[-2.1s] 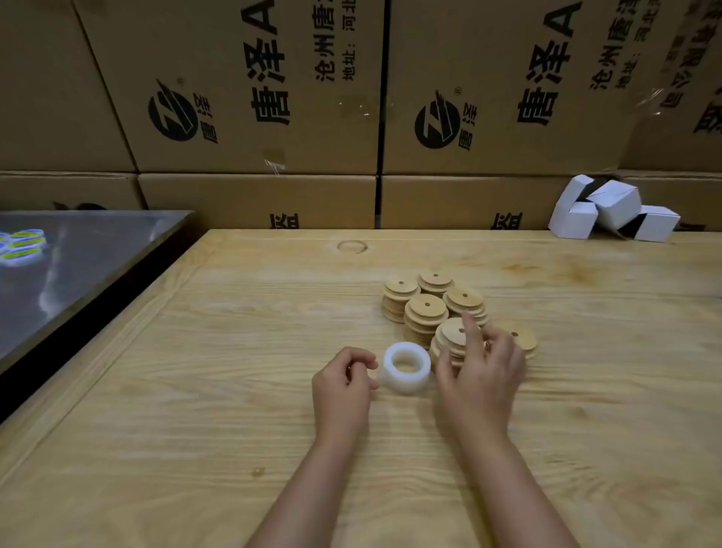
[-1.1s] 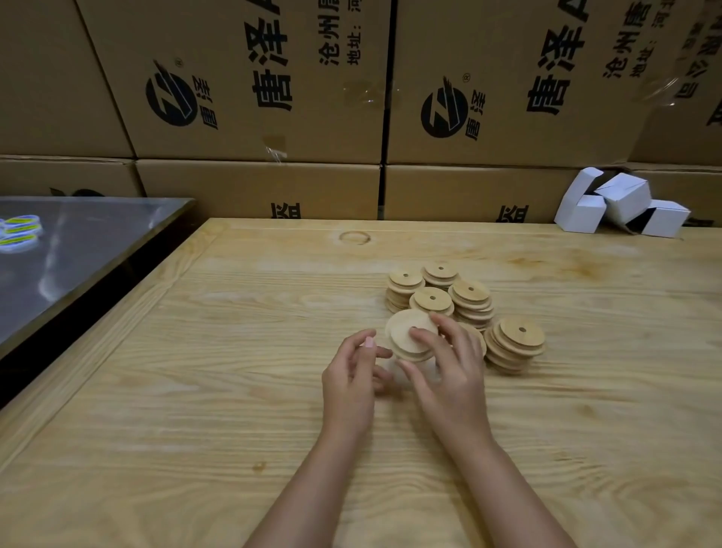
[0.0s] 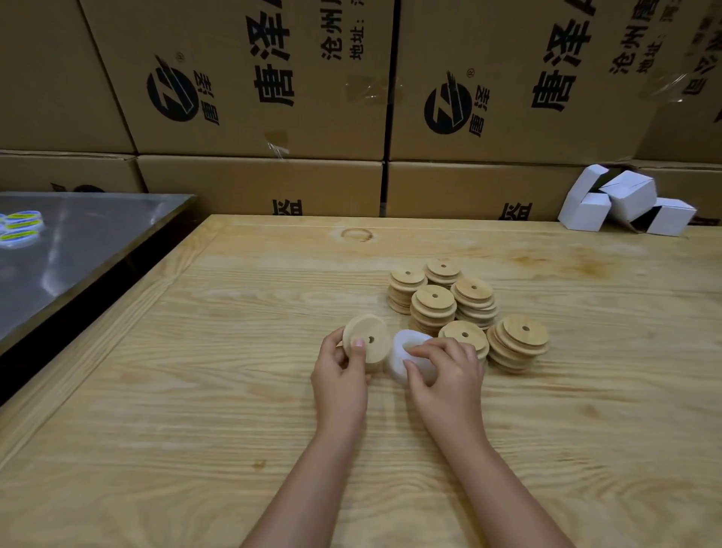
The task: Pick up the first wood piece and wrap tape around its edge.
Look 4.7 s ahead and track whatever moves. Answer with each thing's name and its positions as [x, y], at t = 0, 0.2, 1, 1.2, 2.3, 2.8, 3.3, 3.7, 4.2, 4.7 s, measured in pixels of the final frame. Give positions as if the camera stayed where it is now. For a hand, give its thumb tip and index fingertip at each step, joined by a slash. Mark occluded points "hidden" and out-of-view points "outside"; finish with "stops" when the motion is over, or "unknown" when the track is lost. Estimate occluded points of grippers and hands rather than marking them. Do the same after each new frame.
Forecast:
round wooden lid with hole: [368, 340] [362, 338] [384, 346] [384, 344] [395, 347] [391, 351] [397, 351] [396, 354] [395, 353] [392, 350]
translucent white ring band: [412, 347] [414, 337] [392, 344] [390, 345] [396, 350] [391, 354] [398, 352] [396, 356] [395, 357] [391, 353]
left hand: [356, 337]/[356, 327] [354, 338]/[349, 317] [379, 341]/[376, 332] [373, 336]/[370, 327] [369, 343]/[370, 345] [365, 343]/[364, 346] [376, 342]/[371, 344] [386, 343]/[383, 343] [375, 346]/[375, 347] [370, 343]/[369, 342]
right hand: [407, 368]/[408, 357] [411, 359]/[412, 352] [387, 366]/[383, 354] [407, 347]/[416, 322] [417, 340]/[417, 338] [410, 345]/[413, 348] [415, 344]/[416, 346] [406, 345]/[410, 341] [412, 343]/[410, 340] [411, 342]/[409, 338]

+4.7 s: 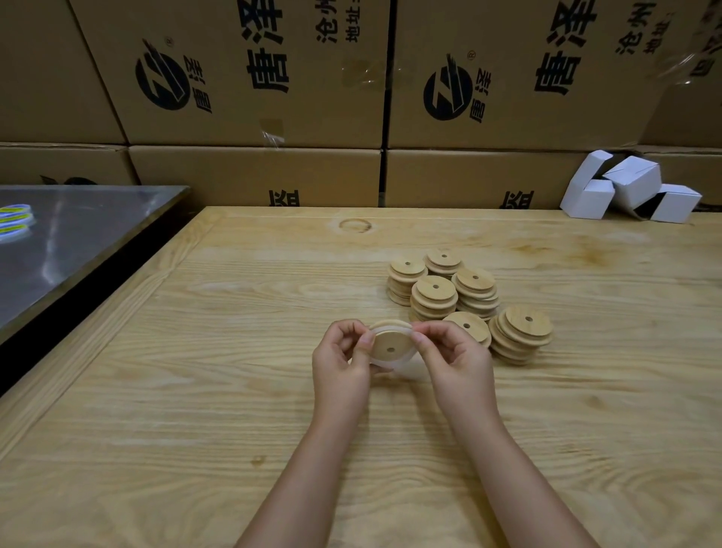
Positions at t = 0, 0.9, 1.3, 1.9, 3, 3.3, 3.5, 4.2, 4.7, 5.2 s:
left hand: [369, 336]/[368, 335] [383, 336]/[388, 319] [370, 334]/[374, 325] [390, 335]/[389, 333] [382, 333]/[380, 327] [379, 329]/[381, 323] [374, 326]/[377, 321] [393, 340]/[387, 332] [389, 343]/[386, 327] [388, 339]/[380, 329]
right hand: [412, 335]/[410, 331] [426, 331]/[424, 331] [415, 335]/[415, 335] [411, 338]/[412, 335] stops

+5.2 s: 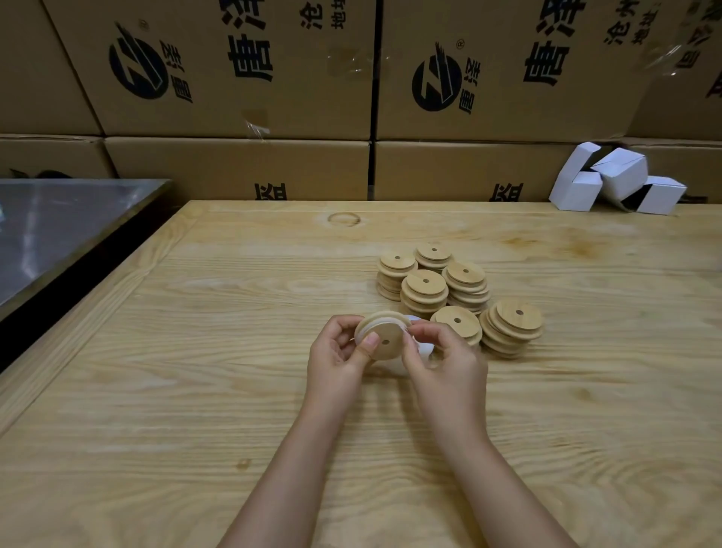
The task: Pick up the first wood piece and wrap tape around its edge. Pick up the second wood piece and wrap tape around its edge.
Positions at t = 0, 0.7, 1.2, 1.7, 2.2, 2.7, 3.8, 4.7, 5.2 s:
round wooden lid with hole: [384, 337] [382, 336] [376, 330] [371, 334] [360, 351] [359, 350] [282, 309] stops
translucent white ring band: [385, 339] [383, 338] [377, 331] [373, 337] [360, 356] [359, 356] [282, 312] stops
round wooden lid with hole: [456, 322] [456, 322] [456, 322] [456, 322] [456, 322] [456, 322] [453, 322] [455, 325] [387, 324]
left hand: [377, 335]/[370, 325] [373, 332]/[368, 321] [366, 325]/[360, 316] [361, 324]/[363, 309] [356, 337]/[373, 331] [353, 338]/[372, 332] [285, 310]/[270, 306] [318, 324]/[321, 312] [368, 322]/[360, 304]
right hand: [404, 336]/[405, 333] [408, 329]/[407, 330] [403, 331]/[403, 336] [399, 335]/[395, 339] [395, 349]/[387, 345] [391, 351]/[384, 353] [440, 331]/[449, 313] [445, 329]/[454, 318] [383, 343]/[386, 335]

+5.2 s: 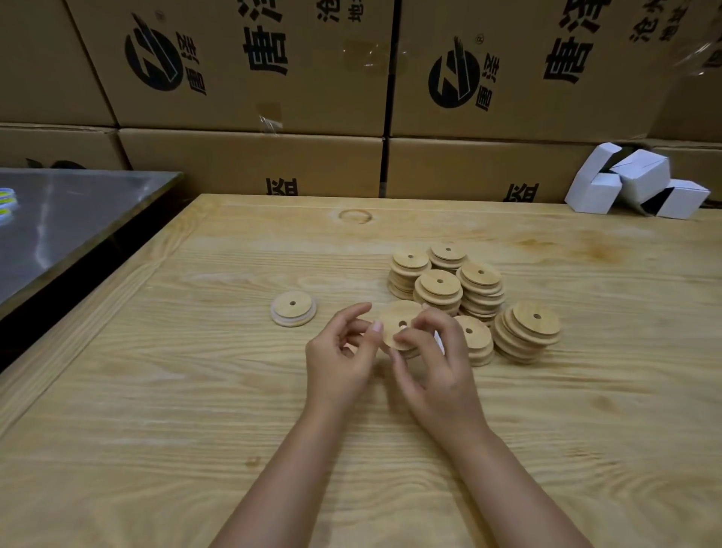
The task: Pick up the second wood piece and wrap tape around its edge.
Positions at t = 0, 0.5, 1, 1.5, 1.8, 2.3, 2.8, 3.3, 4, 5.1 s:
round wooden lid with hole: [402, 324] [360, 320] [369, 326] [381, 331] [389, 331] [394, 336] [399, 336] [394, 337] [394, 337] [389, 329]
translucent white ring band: [419, 334] [416, 335] [415, 335] [403, 324] [392, 328] [389, 342] [399, 342] [395, 342] [395, 343] [390, 332]
left hand: [381, 322]/[374, 303] [354, 315]/[344, 304] [363, 317]/[353, 301] [376, 313]/[378, 313] [384, 318]/[387, 311] [393, 325]/[394, 324] [381, 321]/[384, 326] [374, 319]/[379, 325] [371, 322]/[375, 326] [366, 322]/[366, 324]
right hand: [397, 344]/[400, 336] [420, 350]/[429, 329] [408, 346]/[411, 342] [396, 344]/[396, 343] [392, 348]/[387, 338] [409, 335]/[416, 326] [415, 329]/[417, 329] stops

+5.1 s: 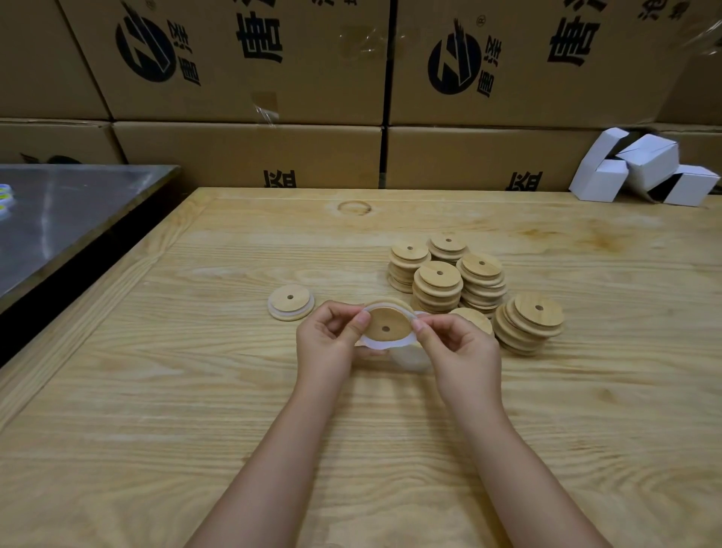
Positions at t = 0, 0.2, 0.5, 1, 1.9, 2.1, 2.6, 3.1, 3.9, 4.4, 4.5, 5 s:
round wooden lid with hole: [387, 322] [383, 321] [390, 319] [391, 328] [385, 319] [398, 322] [392, 315] [396, 314] [389, 325] [386, 325] [387, 327] [390, 338]
translucent white ring band: [387, 325] [383, 324] [390, 322] [391, 332] [385, 322] [398, 324] [393, 318] [398, 318] [390, 327] [388, 328] [389, 329] [392, 339]
left hand: [364, 315]/[363, 317] [361, 313]/[360, 317] [369, 312]/[365, 306] [382, 324]/[380, 311] [372, 315]/[370, 303] [388, 326]/[376, 306] [377, 324]/[372, 306] [385, 330]/[374, 315] [394, 332]/[384, 315] [390, 333]/[383, 316] [398, 334]/[384, 322] [392, 327]/[378, 316]
right hand: [413, 322]/[413, 324] [408, 324]/[408, 322] [409, 326]/[411, 321] [412, 323]/[415, 322] [406, 321]/[411, 320] [423, 317]/[425, 316] [421, 316]/[420, 316] [418, 317]/[422, 312] [416, 321]/[416, 320] stops

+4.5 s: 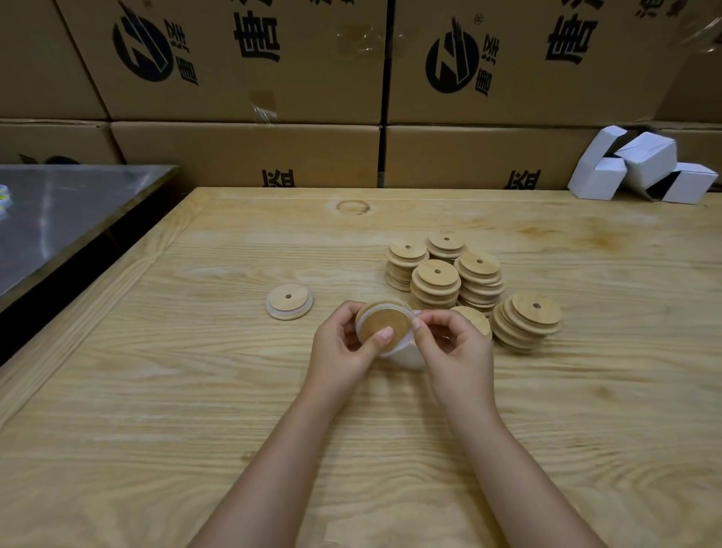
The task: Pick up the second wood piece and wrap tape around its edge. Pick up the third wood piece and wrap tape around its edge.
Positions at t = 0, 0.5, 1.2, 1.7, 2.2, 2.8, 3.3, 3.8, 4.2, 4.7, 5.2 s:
round wooden lid with hole: [385, 325] [387, 337] [381, 327] [384, 325] [377, 326] [376, 329] [372, 334] [368, 336] [361, 335] [354, 326] [319, 284]
translucent white ring band: [387, 328] [390, 338] [383, 329] [385, 327] [378, 328] [379, 332] [373, 337] [369, 341] [363, 340] [355, 329] [320, 287]
left hand: [396, 332]/[382, 321] [390, 326]/[376, 315] [371, 320]/[365, 307] [374, 321]/[366, 306] [366, 315]/[361, 304] [368, 311]/[370, 314] [371, 312]/[378, 322] [371, 313]/[382, 326] [368, 314]/[379, 326] [357, 305]/[367, 319] [315, 299]/[306, 281]
right hand: [412, 320]/[414, 320] [409, 327]/[410, 322] [403, 328]/[405, 321] [411, 325]/[411, 323] [404, 325]/[405, 325] [408, 326]/[402, 336] [400, 334]/[402, 329] [398, 336]/[395, 337] [399, 332]/[391, 336] [385, 355]/[371, 314] [425, 329]/[410, 309]

